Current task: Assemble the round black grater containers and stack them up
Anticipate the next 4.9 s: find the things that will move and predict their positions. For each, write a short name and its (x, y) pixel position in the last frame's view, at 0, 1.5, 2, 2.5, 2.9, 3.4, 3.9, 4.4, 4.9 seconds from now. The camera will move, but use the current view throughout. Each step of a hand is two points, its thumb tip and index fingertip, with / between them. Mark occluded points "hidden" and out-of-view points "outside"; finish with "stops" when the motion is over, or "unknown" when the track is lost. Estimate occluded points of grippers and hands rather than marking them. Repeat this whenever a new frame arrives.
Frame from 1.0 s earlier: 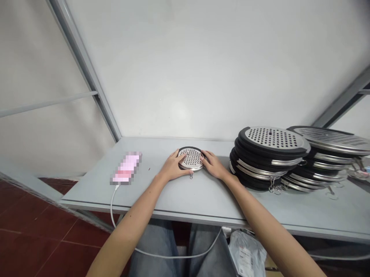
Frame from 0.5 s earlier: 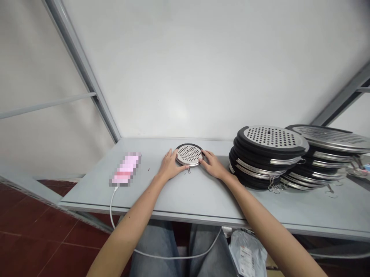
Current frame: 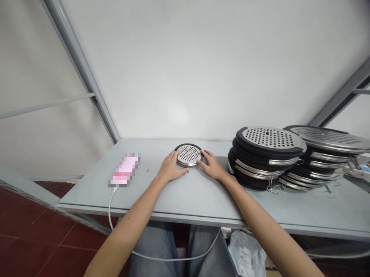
round black grater container with steel lid: (188, 155) (190, 154) (186, 154) (201, 158) (204, 146) (284, 123) (278, 130) stops
left hand: (188, 169)/(180, 150) (180, 158)/(183, 152) (179, 156)/(180, 146) (178, 159)/(180, 151) (176, 157)/(178, 153) (177, 162)/(181, 160) (176, 162)/(180, 163) stops
right hand: (198, 160)/(200, 151) (202, 158)/(197, 153) (194, 159)/(191, 154) (204, 164)/(195, 160) (225, 157)/(218, 149) (312, 131)/(311, 122) (306, 139)/(293, 128) (310, 142)/(293, 130) (317, 140)/(306, 129)

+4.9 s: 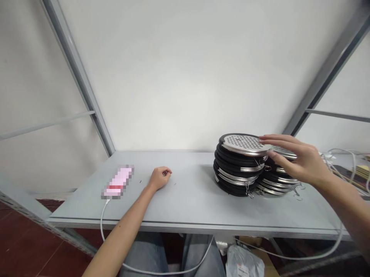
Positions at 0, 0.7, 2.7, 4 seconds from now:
round black grater container with steel lid: (246, 144) (246, 144) (238, 142) (173, 131)
stack of mostly black grater containers: (239, 170) (239, 170) (233, 167) (173, 150)
left hand: (168, 174)/(172, 174) (173, 173)/(173, 165) (207, 156)/(216, 153) (158, 148)/(163, 144)
right hand: (268, 151)/(260, 143) (182, 176)/(182, 166) unknown

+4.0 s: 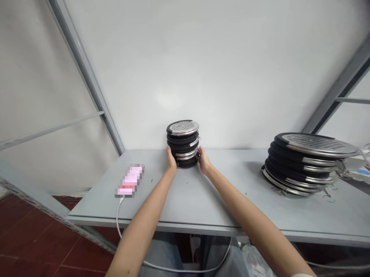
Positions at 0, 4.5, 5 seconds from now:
left hand: (167, 146)/(173, 142) (188, 192)/(188, 183) (194, 177)/(195, 170)
right hand: (200, 146)/(191, 146) (236, 147)/(236, 143) (202, 180)/(200, 167)

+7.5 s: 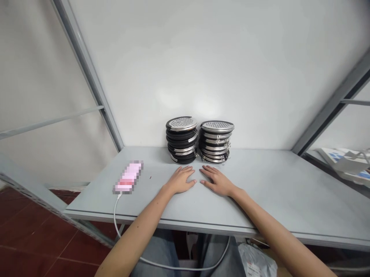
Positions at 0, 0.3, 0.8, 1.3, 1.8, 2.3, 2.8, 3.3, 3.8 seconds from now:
left hand: (197, 181)/(196, 171) (197, 181)/(196, 171) (197, 182)/(196, 170) (198, 184)/(196, 171) (197, 183)/(195, 171) (197, 184)/(195, 171) (186, 166)/(189, 163) (183, 133)/(182, 121) (184, 129)/(187, 121)

